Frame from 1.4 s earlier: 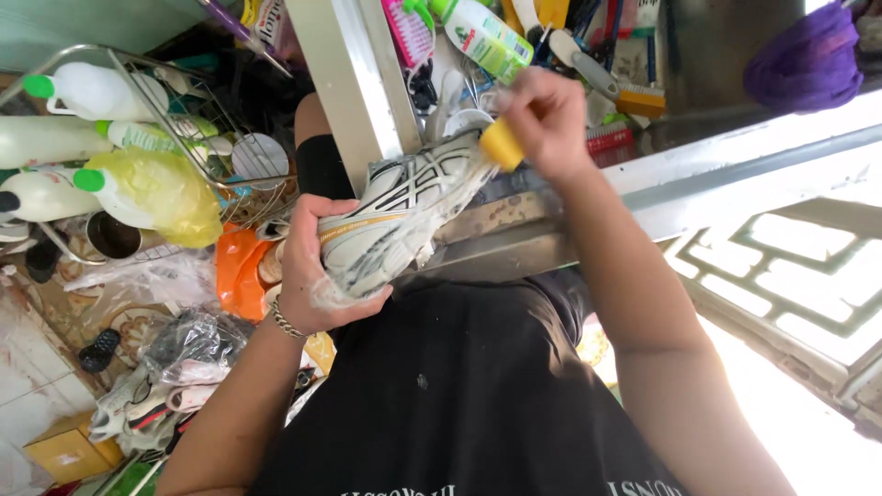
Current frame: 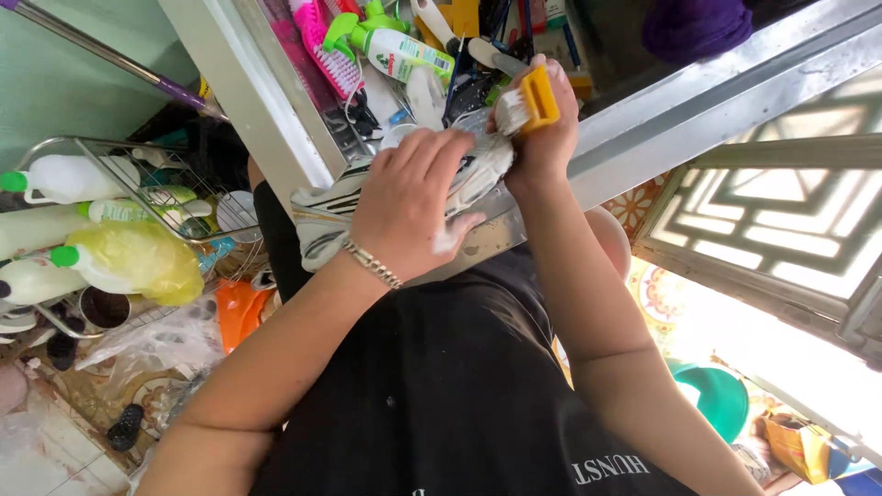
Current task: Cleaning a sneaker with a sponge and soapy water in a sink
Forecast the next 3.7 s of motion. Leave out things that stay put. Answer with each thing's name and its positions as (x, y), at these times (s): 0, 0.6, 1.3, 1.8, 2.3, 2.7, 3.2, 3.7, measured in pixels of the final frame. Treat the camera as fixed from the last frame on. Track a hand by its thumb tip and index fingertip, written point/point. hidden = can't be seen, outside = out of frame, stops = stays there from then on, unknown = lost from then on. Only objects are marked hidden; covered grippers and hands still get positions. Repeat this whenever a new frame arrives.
white sneaker with black stripes: (402, 190) (402, 202) (400, 183) (377, 200) (385, 190) (386, 202) (378, 205) (349, 230)
yellow scrub brush: (531, 102) (526, 147) (465, 168) (447, 198) (425, 300) (446, 235) (421, 288) (422, 168)
left hand: (479, 220)/(467, 143) (478, 202)/(482, 162) (420, 232)/(388, 174) (414, 247)/(395, 204) (419, 267)/(420, 227) (408, 272)/(412, 231) (403, 285)/(391, 252) (362, 310)/(340, 273)
right hand: (544, 69)/(535, 78) (534, 107)/(542, 143) (481, 123)/(494, 160) (436, 167)/(466, 195) (421, 228)/(451, 257) (433, 202)/(458, 227) (397, 232)/(430, 249) (416, 132)/(446, 156)

